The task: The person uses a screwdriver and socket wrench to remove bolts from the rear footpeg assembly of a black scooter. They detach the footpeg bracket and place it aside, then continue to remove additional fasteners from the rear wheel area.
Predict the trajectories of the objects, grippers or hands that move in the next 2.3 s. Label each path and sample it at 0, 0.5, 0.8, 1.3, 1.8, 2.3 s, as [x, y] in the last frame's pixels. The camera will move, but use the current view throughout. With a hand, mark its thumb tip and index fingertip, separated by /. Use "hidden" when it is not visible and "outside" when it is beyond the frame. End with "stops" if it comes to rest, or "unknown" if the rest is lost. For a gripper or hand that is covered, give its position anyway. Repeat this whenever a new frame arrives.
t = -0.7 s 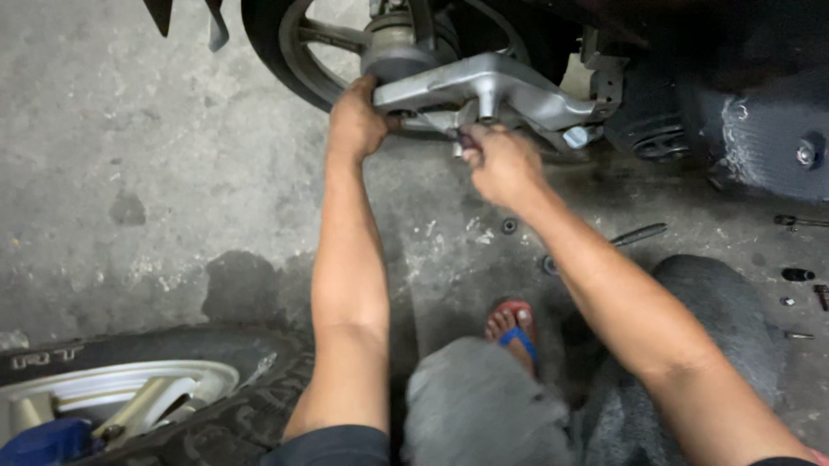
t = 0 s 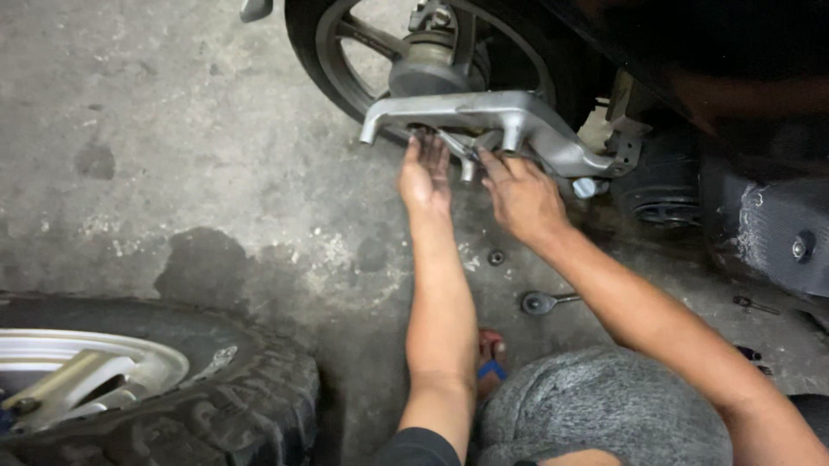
screwdriver with dark handle: [464, 150] [466, 147] [466, 146] [486, 170] [585, 291] [786, 416]
small metal washer: hidden hidden hidden [421, 140] [454, 238] hidden
left hand: [411, 140]/[422, 129] [415, 132]/[427, 130] [413, 125]/[425, 125] [406, 121]/[418, 123] [454, 227]/[457, 236] [582, 331]/[582, 324]
right hand: [488, 183]/[484, 149] [489, 178]/[483, 146] [488, 177]/[480, 145] [506, 203]/[506, 175] [611, 317]/[584, 286] outside/[782, 419]

